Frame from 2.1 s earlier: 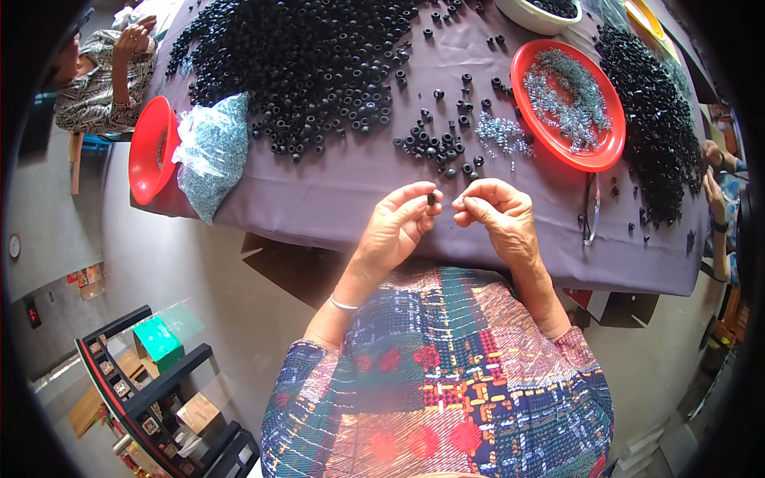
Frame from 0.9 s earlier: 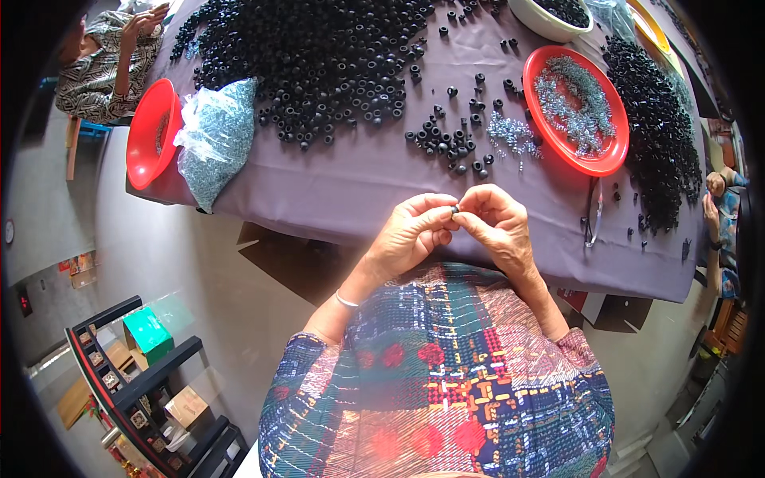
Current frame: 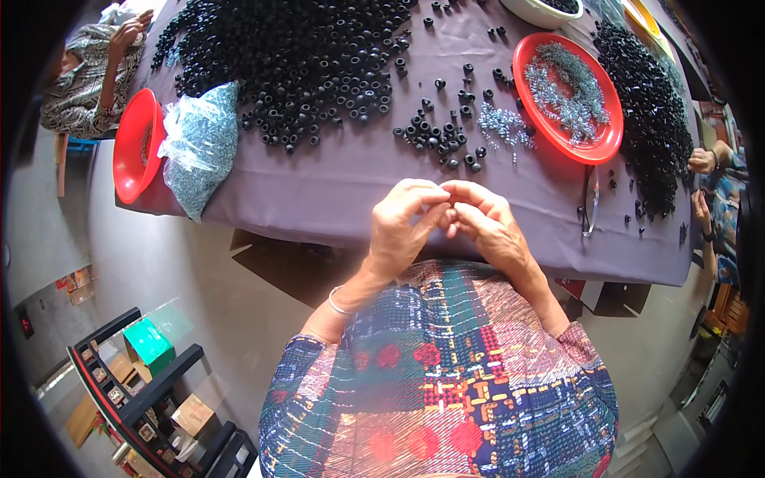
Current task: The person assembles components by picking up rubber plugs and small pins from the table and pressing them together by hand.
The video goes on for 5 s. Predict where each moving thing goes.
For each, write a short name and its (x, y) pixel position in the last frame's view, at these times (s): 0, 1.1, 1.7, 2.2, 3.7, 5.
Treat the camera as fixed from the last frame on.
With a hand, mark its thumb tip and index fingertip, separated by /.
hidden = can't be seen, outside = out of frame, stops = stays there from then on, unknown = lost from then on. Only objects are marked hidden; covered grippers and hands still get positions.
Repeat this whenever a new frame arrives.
left hand: (444, 207)/(443, 195) (421, 199)/(425, 190) (440, 214)/(440, 204) (432, 212)/(437, 203) (425, 211)/(430, 201) (432, 200)/(438, 188)
right hand: (455, 203)/(443, 192) (456, 201)/(451, 195) (457, 217)/(452, 203) (454, 221)/(457, 211) (451, 169)/(450, 158) (473, 211)/(479, 197)

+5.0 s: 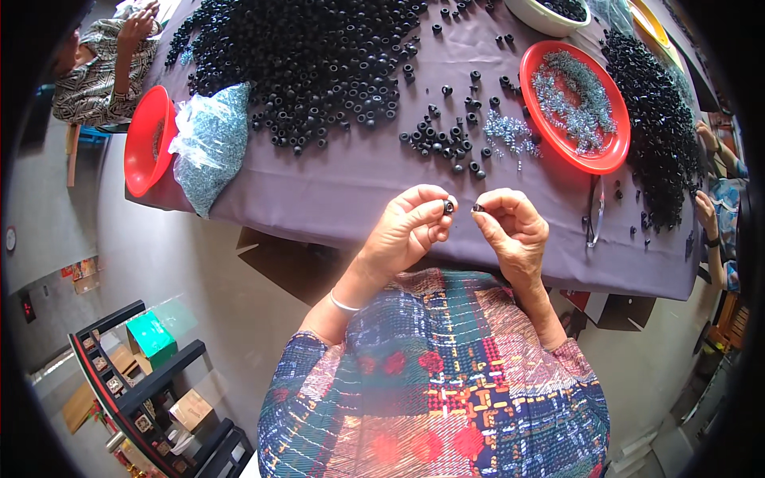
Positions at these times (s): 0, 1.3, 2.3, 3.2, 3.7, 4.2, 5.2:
black rubber plug: (448, 207) (450, 217) (452, 250) (394, 194) (366, 169) stops
black rubber plug: (473, 166) (473, 166) (473, 166) (472, 169) (450, 214) (440, 206) (442, 208)
small black rubber piece: (477, 208) (458, 219) hidden hidden hidden hidden hidden
left hand: (435, 205)/(441, 194) (440, 215)/(445, 207) (444, 248)/(452, 226) (382, 175)/(376, 162) (445, 219)/(448, 210) (433, 209)/(436, 198) (429, 208)/(437, 197)
right hand: (475, 218)/(482, 203) (466, 225)/(467, 217) (452, 266)/(447, 245) (468, 178)/(475, 161) (458, 230)/(457, 209) (513, 169)/(517, 160) (463, 221)/(469, 213)

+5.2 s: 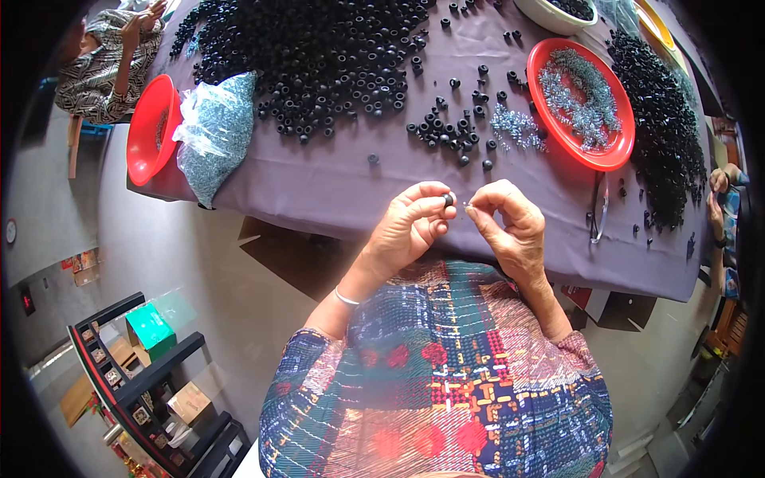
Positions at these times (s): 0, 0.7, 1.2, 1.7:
black rubber plug: (448, 200) (456, 184) (475, 188) (469, 220)
small metal pin: (466, 204) (465, 185) hidden hidden
left hand: (436, 199)/(443, 188) (442, 179)/(449, 172) (456, 184)/(460, 171) (461, 219)/(468, 205)
right hand: (469, 213)/(475, 204) (468, 194)/(477, 185) (479, 203)/(489, 190) (493, 128)/(498, 126)

